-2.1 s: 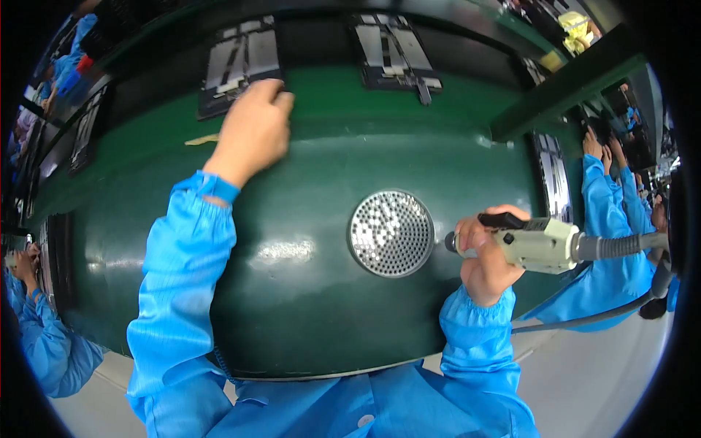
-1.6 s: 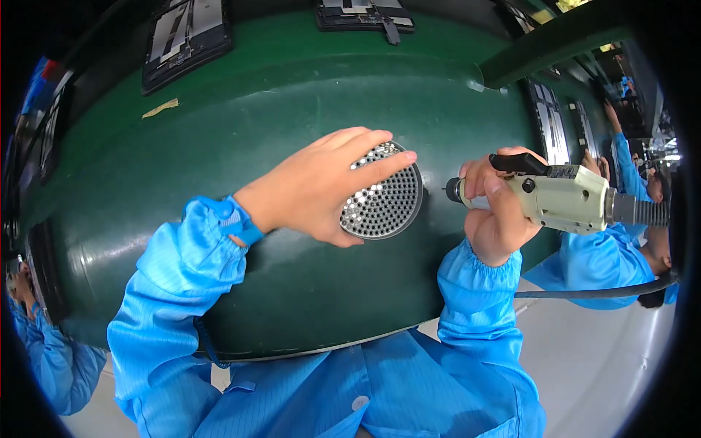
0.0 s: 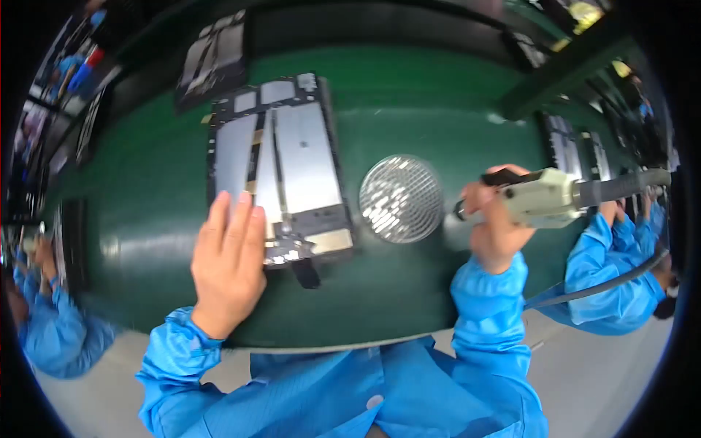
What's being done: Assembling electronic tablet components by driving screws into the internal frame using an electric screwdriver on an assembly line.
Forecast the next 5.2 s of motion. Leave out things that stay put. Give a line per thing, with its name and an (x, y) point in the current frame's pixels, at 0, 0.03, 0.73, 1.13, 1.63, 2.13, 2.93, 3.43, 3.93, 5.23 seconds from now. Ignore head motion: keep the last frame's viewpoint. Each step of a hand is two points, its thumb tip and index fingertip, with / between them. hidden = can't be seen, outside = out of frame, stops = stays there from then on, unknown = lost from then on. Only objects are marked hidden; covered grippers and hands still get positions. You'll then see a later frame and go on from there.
pale green electric screwdriver: (533, 199) (532, 196) (529, 198) (485, 190) (490, 198) (540, 175) (467, 213) (460, 208) (405, 247) (385, 254)
open tablet with black frame: (279, 170) (274, 185) (259, 221) (280, 192) (300, 191) (281, 174) (257, 174) (252, 176) (252, 185) (250, 191)
left hand: (243, 233)/(253, 201) (249, 247)/(256, 218) (315, 292)/(319, 275) (314, 285)/(311, 275) (321, 285)/(321, 271) (337, 277)/(350, 251) (325, 280)/(346, 264) (331, 277)/(343, 264) (338, 278)/(350, 262) (341, 277)/(349, 261)
right hand: (468, 196)/(489, 172) (475, 191)/(491, 167) (483, 190)/(486, 161) (441, 188)/(464, 169) (443, 196)/(464, 171) (495, 184)/(491, 142) (430, 231)/(441, 191) (428, 232)/(425, 183) (387, 278)/(392, 221) (367, 274)/(372, 229)

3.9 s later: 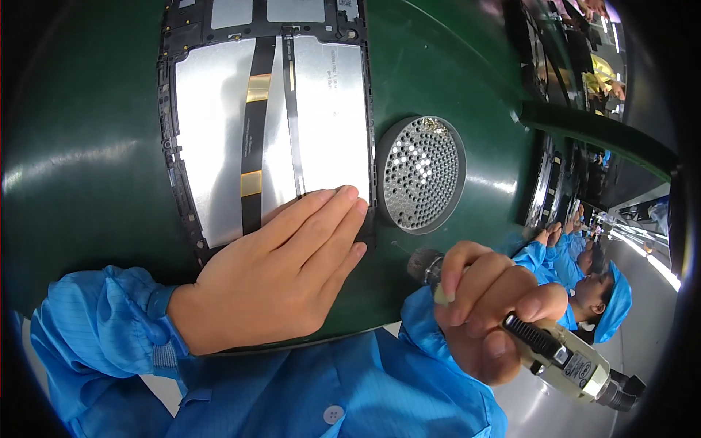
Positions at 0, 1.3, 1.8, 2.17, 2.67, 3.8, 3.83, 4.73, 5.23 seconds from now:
pale green electric screwdriver: (551, 350) (527, 347) (554, 294) (552, 292) (550, 374) (541, 365) (553, 361) (553, 287) (547, 288)
open tablet with black frame: (268, 123) (261, 128) (269, 117) (268, 117) (268, 123) (264, 125) (262, 129) (282, 132) (280, 127)
left hand: (333, 265)/(349, 244) (337, 264)/(348, 242) (322, 265)/(347, 244) (322, 264)/(346, 244) (300, 275)/(315, 257) (309, 278)/(317, 259) (308, 279)/(316, 262) (310, 256)/(308, 243) (290, 259)/(316, 242)
right hand: (492, 349)/(534, 304) (463, 335)/(496, 293) (507, 280)/(534, 240) (502, 276)/(531, 237) (507, 362)/(557, 322) (474, 355)/(526, 311) (503, 347)/(554, 301) (519, 261)/(546, 231) (503, 258)/(537, 234)

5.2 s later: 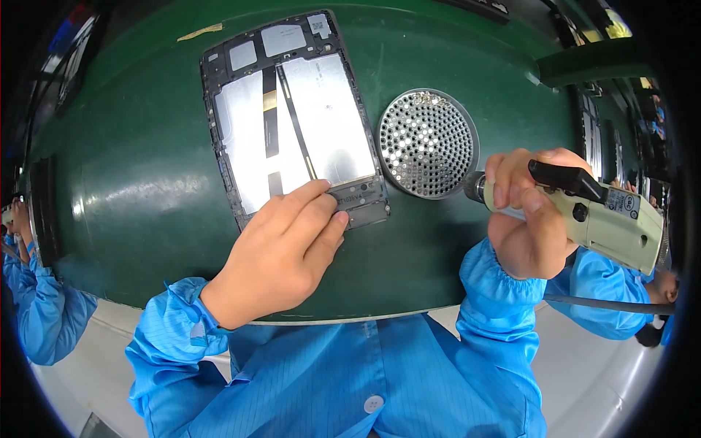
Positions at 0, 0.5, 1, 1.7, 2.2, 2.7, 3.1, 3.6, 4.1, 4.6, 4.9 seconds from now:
pale green electric screwdriver: (592, 217) (589, 213) (588, 202) (588, 200) (606, 219) (570, 197) (566, 197) (599, 191) (597, 192) (606, 203) (612, 201)
open tablet with black frame: (292, 124) (294, 129) (292, 129) (295, 126) (248, 29) outside outside outside outside outside hidden
open tablet with black frame: (479, 8) (479, 8) (479, 8) (479, 8) (479, 8) outside outside (261, 116) (281, 132) (288, 128) (288, 133)
left hand: (323, 239)/(341, 217) (330, 242)/(330, 222) (326, 242)/(330, 224) (317, 247)/(333, 231) (236, 99)/(232, 62) outside outside (239, 204)/(240, 177) (286, 247)/(280, 209) (346, 221)/(353, 182) (339, 238)/(355, 200)
right hand: (523, 193)/(552, 151) (532, 194)/(559, 146) (538, 195)/(555, 138) (538, 192)/(554, 136) (552, 188)/(574, 161) (520, 170)/(546, 156) (522, 169)/(543, 161) (548, 164)/(565, 137) (547, 169)/(559, 137) (561, 183)/(575, 147) (563, 182)/(576, 143)

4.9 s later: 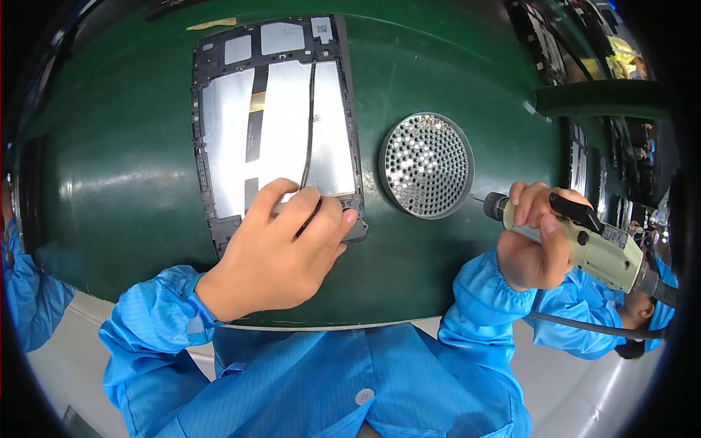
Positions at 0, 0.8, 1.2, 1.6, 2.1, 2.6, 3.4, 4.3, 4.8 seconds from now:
pale green electric screwdriver: (592, 246) (562, 253) (556, 240) (549, 243) (576, 281) (497, 277) (489, 283) (545, 226) (548, 240)
open tablet with black frame: (278, 137) (278, 139) (286, 144) (286, 142) (288, 141) (291, 143) (291, 145) (288, 140) (281, 142)
left hand: (323, 249)/(343, 215) (328, 262)/(354, 235) (349, 255)/(365, 234) (354, 250)/(367, 231) (337, 257)/(355, 237) (345, 262)/(352, 237) (347, 261)/(353, 238) (335, 261)/(350, 241) (322, 264)/(339, 243)
right hand: (548, 223)/(568, 187) (498, 255)/(523, 194) (498, 253)/(517, 195) (492, 248)/(512, 198) (536, 277)/(580, 222) (439, 298)/(475, 228) (406, 319)/(463, 238) (493, 236)/(507, 168) (489, 239)/(522, 178)

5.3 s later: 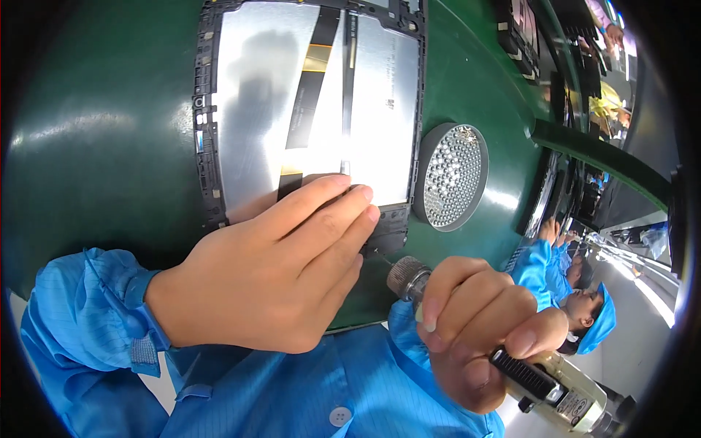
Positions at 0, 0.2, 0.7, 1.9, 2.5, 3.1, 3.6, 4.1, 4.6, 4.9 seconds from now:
pale green electric screwdriver: (539, 381) (536, 377) (545, 382) (538, 410) (539, 373) (531, 381) (563, 362) (557, 342) (554, 347) (564, 340)
left hand: (329, 273)/(340, 250) (334, 274)/(345, 251) (346, 271)/(358, 246) (341, 273)/(338, 261) (346, 266)/(341, 253) (344, 267)/(341, 252) (338, 268)/(339, 255) (340, 267)/(361, 248) (339, 269)/(360, 249) (331, 279)/(353, 260)
right hand: (464, 379)/(521, 347) (472, 372)/(526, 334) (484, 380)/(540, 346) (485, 409)/(532, 382) (483, 365)/(534, 324) (463, 370)/(515, 328) (504, 347)/(555, 308) (501, 321)/(547, 285) (493, 320)/(539, 290) (513, 326)/(556, 286)

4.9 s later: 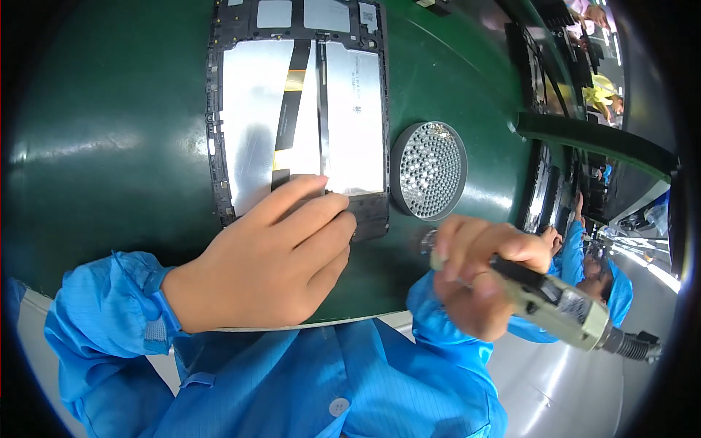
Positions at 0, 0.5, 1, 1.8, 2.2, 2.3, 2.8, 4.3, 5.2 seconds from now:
pale green electric screwdriver: (544, 298) (559, 241) (555, 242) (552, 241) (541, 239) (541, 238) (538, 235) (534, 230) (551, 240)
open tablet with black frame: (300, 115) (314, 128) (313, 120) (307, 111) (301, 112) (297, 111) (146, 27) hidden hidden
open tablet with black frame: (434, 5) (434, 5) (434, 5) (434, 5) (434, 5) (434, 5) (434, 5) (330, 50) (296, 118)
left hand: (322, 263)/(339, 244) (327, 250)/(340, 228) (324, 249)/(328, 233) (309, 255)/(328, 236) (263, 237)/(294, 182) (251, 233)/(285, 181) (127, 149)/(125, 81) (269, 134)/(297, 87) (333, 255)/(352, 241)
right hand: (489, 290)/(523, 243) (527, 220)/(545, 196) (524, 224)/(542, 200) (524, 222)/(539, 200) (514, 217)/(533, 204) (513, 216)/(532, 202) (509, 213)/(529, 200) (510, 208)/(529, 198) (526, 217)/(539, 198)

